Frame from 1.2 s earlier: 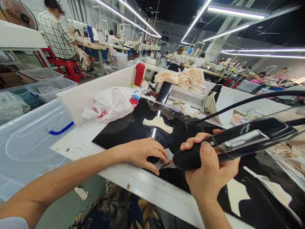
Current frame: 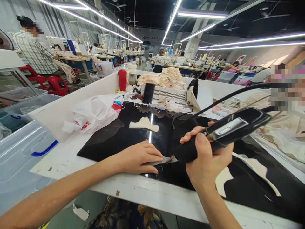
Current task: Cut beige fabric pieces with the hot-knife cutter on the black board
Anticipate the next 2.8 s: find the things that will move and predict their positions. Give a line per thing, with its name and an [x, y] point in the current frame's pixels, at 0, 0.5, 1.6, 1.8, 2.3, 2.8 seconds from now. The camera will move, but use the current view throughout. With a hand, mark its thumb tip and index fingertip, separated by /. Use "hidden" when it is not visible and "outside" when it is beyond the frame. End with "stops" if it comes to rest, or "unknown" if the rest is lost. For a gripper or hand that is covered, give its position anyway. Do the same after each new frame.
black hot-knife cutter: [222, 132] [215, 134] [227, 134] [224, 134] [221, 125] [250, 120]
sheer beige fabric piece: [161, 161] [161, 161] [163, 160] [162, 159] [154, 155] [146, 156]
left hand: [160, 177]/[166, 164] [159, 175]/[166, 163] [158, 173]/[165, 164] [157, 169]/[165, 161] [151, 152]/[151, 153] [150, 146]/[147, 149]
right hand: [196, 131]/[211, 126] [192, 131]/[207, 127] [205, 130]/[219, 128] [203, 129]/[215, 130] [229, 139]/[250, 128] [155, 148]/[152, 148]

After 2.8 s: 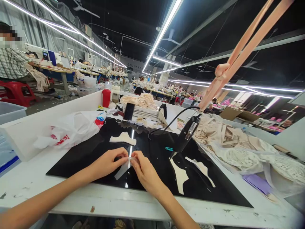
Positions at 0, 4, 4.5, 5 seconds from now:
right hand: [132, 159]/[129, 160] [171, 171]/[173, 169] [181, 172]/[183, 170] [182, 185]/[179, 183]

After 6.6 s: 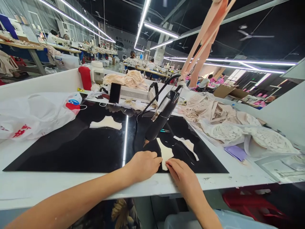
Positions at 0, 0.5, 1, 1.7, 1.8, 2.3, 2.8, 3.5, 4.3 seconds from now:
sheer beige fabric piece: [165, 153] [165, 153] [165, 153] [163, 154] [163, 154] [166, 151] [188, 129] [147, 170] [120, 166]
left hand: [158, 165]/[158, 164] [158, 165]/[159, 164] [160, 167]/[160, 167] [160, 163]/[160, 165] [160, 163]/[159, 165] [159, 164]/[157, 167] [158, 165]/[159, 168] [144, 166]/[144, 166] [114, 161]/[112, 162]
right hand: [168, 165]/[164, 164] [169, 164]/[166, 165] [168, 163]/[166, 164] [168, 163]/[165, 164] [167, 163]/[166, 164] [172, 149]/[172, 151] [197, 128]/[195, 132] [155, 161]/[150, 162] [132, 167]/[133, 161]

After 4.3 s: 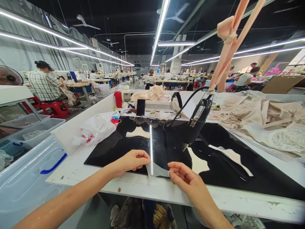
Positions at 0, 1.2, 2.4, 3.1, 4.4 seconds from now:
sheer beige fabric piece: [156, 169] [146, 166] [152, 161] stops
sheer beige fabric piece: hidden hidden [225, 151] [243, 155] [226, 164]
left hand: [152, 163]/[149, 164] [146, 156]/[144, 158] [148, 153]/[151, 156] [147, 153]/[150, 156] [150, 153]/[153, 152]
right hand: [169, 170]/[167, 166] [160, 169]/[157, 166] [222, 148]/[226, 145] [255, 144]/[260, 143] [233, 152]/[229, 156]

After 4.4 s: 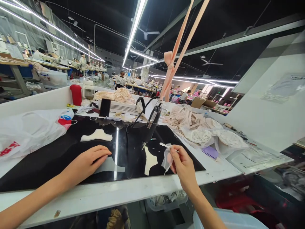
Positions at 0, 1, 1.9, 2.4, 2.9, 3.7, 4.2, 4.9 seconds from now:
sheer beige fabric piece: [167, 158] [113, 169] [107, 169] [108, 167] [109, 168] [113, 180] [115, 173] [98, 181]
left hand: [108, 157]/[112, 157] [112, 161]/[104, 168] [103, 160]/[94, 167] [100, 165]/[95, 167] [99, 165]/[94, 167] [110, 183]/[108, 182] [113, 185]/[113, 172] [106, 171]/[104, 178]
right hand: [170, 148]/[169, 151] [122, 176]/[123, 184] [122, 175]/[128, 188] [124, 172]/[129, 178] [129, 170]/[132, 176] [109, 184]/[111, 173] [114, 168]/[116, 174] [128, 164]/[128, 161]

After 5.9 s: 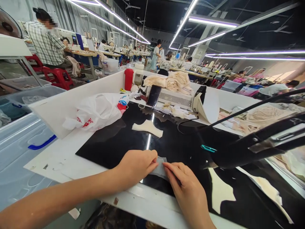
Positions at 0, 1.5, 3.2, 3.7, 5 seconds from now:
black hot-knife cutter: [260, 143] [260, 143] hidden [242, 137] [222, 134]
sheer beige fabric piece: [159, 167] [162, 163] [169, 180] stops
left hand: [156, 163]/[152, 165] [162, 171]/[159, 173] [160, 177]/[159, 182] stops

